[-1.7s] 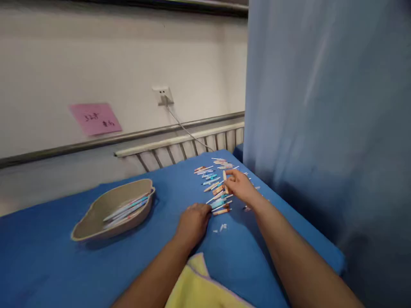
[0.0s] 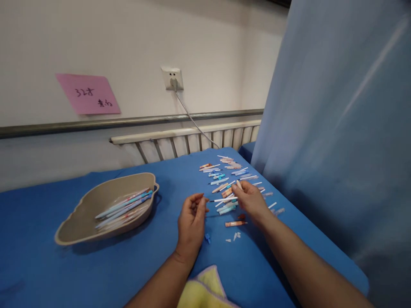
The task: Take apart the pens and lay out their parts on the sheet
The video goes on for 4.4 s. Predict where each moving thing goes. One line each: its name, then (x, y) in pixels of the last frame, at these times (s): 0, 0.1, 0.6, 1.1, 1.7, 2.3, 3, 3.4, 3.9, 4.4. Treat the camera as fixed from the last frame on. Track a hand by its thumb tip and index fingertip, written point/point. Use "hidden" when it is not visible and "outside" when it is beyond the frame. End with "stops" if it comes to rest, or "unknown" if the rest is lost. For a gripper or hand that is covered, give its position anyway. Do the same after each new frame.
peach pen front barrel: (239, 186) (240, 185) (225, 199) (242, 198) (244, 188) (221, 219) (250, 188) (250, 187) (240, 201) (238, 204)
white ink refill: (223, 199) (224, 196) (212, 206) (232, 216) (209, 201) (174, 208) (191, 213) (189, 216) (184, 214) (184, 215)
left hand: (205, 200)/(203, 196) (202, 200)/(202, 195) (214, 207)/(217, 206) (232, 221)/(236, 231) (211, 205)/(216, 206) (178, 213)/(181, 213) (193, 217)/(195, 215) (192, 217)/(193, 218) (190, 214)/(190, 216) (190, 214)/(191, 216)
right hand: (233, 184)/(237, 192) (233, 183)/(236, 192) (218, 198)/(222, 208) (242, 179)/(236, 192) (237, 188)/(237, 195) (219, 221)/(216, 224) (239, 185)/(238, 188) (240, 185)/(239, 189) (237, 205)/(237, 209) (239, 210)/(239, 214)

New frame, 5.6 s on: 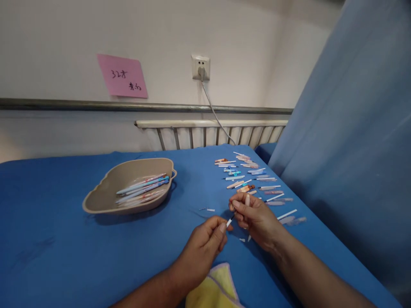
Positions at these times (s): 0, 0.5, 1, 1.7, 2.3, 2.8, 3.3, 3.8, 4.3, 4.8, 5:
peach pen front barrel: (247, 202) (249, 201) (249, 202) (243, 211) (242, 211) (247, 197) (241, 207) (241, 206) (237, 211) (230, 217) (228, 219)
white ink refill: (229, 223) (225, 220) (225, 220) (224, 223) (222, 222) (221, 219) (225, 223) (225, 224) (225, 225) (212, 240) (211, 242)
left hand: (228, 224)/(230, 234) (226, 220)/(228, 228) (226, 219)/(228, 228) (227, 223)/(228, 234) (225, 227)/(228, 209) (224, 221)/(227, 210) (229, 225)/(230, 216) (229, 226)/(230, 215) (230, 226)/(228, 224) (219, 214)/(224, 217) (216, 212)/(223, 220)
right hand: (235, 204)/(232, 201) (237, 201)/(235, 201) (234, 203)/(232, 203) (225, 217)/(227, 218) (224, 216)/(231, 219) (239, 196)/(233, 206) (250, 188)/(240, 201) (249, 190)/(239, 201) (240, 196)/(233, 207) (226, 211)/(230, 212) (223, 215)/(226, 219)

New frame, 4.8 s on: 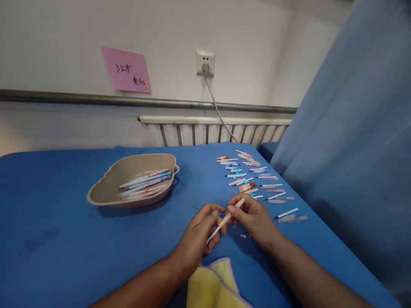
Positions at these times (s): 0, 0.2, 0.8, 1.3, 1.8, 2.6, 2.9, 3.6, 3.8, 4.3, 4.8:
peach pen front barrel: (232, 212) (230, 215) (226, 207) (205, 195) (204, 201) (217, 221) (225, 223) (221, 212) (221, 213) (222, 216) (226, 221)
white ink refill: (213, 234) (213, 236) (211, 234) (209, 232) (221, 206) (230, 211) (230, 217) (226, 202) (226, 203) (228, 207) (234, 213)
left hand: (220, 210)/(225, 212) (218, 207)/(224, 215) (219, 207)/(225, 218) (209, 198)/(210, 202) (215, 203)/(211, 205) (226, 224)/(232, 212) (233, 225)/(236, 213) (226, 214)/(227, 206) (226, 215)/(227, 207) (228, 217)/(229, 211) (232, 224)/(234, 218)
right hand: (228, 207)/(232, 208) (225, 210)/(228, 214) (218, 226)/(217, 202) (204, 241)/(213, 239) (227, 207)/(229, 211) (233, 202)/(237, 207) (231, 207)/(235, 212) (255, 234)/(248, 236) (254, 234)/(249, 236) (245, 212)/(246, 215) (241, 204)/(244, 210)

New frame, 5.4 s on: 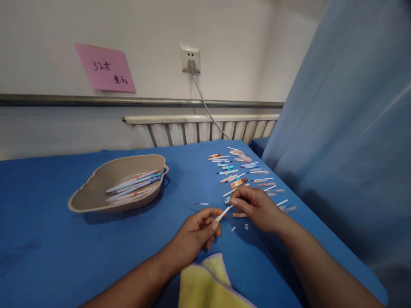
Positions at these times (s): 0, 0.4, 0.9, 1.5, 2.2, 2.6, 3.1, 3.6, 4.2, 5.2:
peach pen front barrel: (217, 221) (217, 221) (217, 219) (214, 216) (213, 213) (213, 214) (211, 212) (215, 216) (214, 223) (216, 224)
white ink refill: (225, 211) (226, 213) (225, 209) (221, 206) (219, 203) (220, 203) (218, 202) (222, 208) hidden hidden
orange patterned pen upper barrel: (240, 215) (240, 215) (240, 215) (240, 215) (239, 206) (236, 199) (234, 192) (233, 196) (224, 211) (223, 214)
left hand: (223, 223)/(225, 216) (222, 224)/(226, 217) (222, 221)/(226, 215) (219, 217)/(222, 212) (218, 214)/(220, 211) (218, 217)/(220, 212) (216, 215)/(217, 207) (219, 219)/(222, 213) (221, 222)/(223, 218) (221, 224)/(226, 225)
right hand: (232, 202)/(235, 207) (231, 205)/(233, 211) (229, 198)/(230, 206) (238, 197)/(242, 206) (235, 202)/(235, 203) (234, 195)/(234, 198) (238, 189)/(237, 192) (237, 191)/(238, 192) (224, 207)/(228, 206) (224, 213)/(227, 212)

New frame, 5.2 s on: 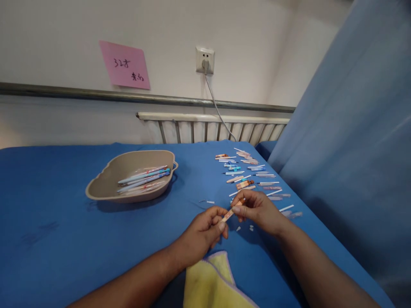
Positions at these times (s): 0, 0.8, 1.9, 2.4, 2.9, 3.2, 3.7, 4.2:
peach pen front barrel: (223, 221) (213, 218) (215, 219) (214, 219) (215, 222) (213, 221) (215, 222) (216, 224)
orange patterned pen upper barrel: (232, 210) (228, 213) (225, 215) (227, 214) (228, 216) (226, 215) (227, 216) (222, 222)
left hand: (228, 221)/(232, 223) (220, 220)/(224, 219) (219, 221)/(223, 209) (219, 222)/(223, 206) (220, 224)/(225, 211) stops
right hand: (232, 211)/(234, 210) (226, 215)/(231, 221) (223, 216)/(227, 220) (223, 219)/(222, 217) (227, 218)/(225, 222) (225, 218)/(223, 220) (225, 219)/(227, 224) (223, 221)/(229, 227)

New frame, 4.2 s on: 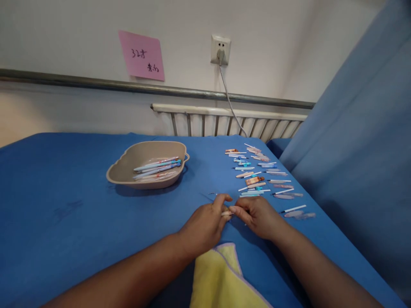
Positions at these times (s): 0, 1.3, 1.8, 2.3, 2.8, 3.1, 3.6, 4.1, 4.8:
peach pen front barrel: (225, 214) (224, 212) (224, 200) (230, 202) (212, 184) (211, 183) (222, 196) (221, 193) (230, 201)
orange patterned pen upper barrel: (231, 212) (237, 207) (236, 191) (241, 197) (216, 174) (214, 175) (229, 190) (227, 187) (237, 196)
small blue pen topper: hidden hidden (229, 214) (229, 214) (229, 214) (229, 214) (229, 214) (229, 214) (252, 182)
left hand: (229, 215)/(234, 203) (229, 214)/(234, 201) (229, 203)/(231, 203) (233, 206)/(235, 209) (217, 184)/(217, 188) (214, 182)/(215, 186) (225, 200)/(226, 201) (224, 196)/(224, 197) (232, 204)/(232, 209)
right hand: (232, 211)/(237, 218) (233, 212)/(232, 212) (251, 186)/(245, 184) (249, 190)/(251, 198) (253, 221)/(251, 218) (249, 224)/(247, 226) (247, 217)/(245, 219) (243, 209)/(241, 211) (255, 180)/(250, 176)

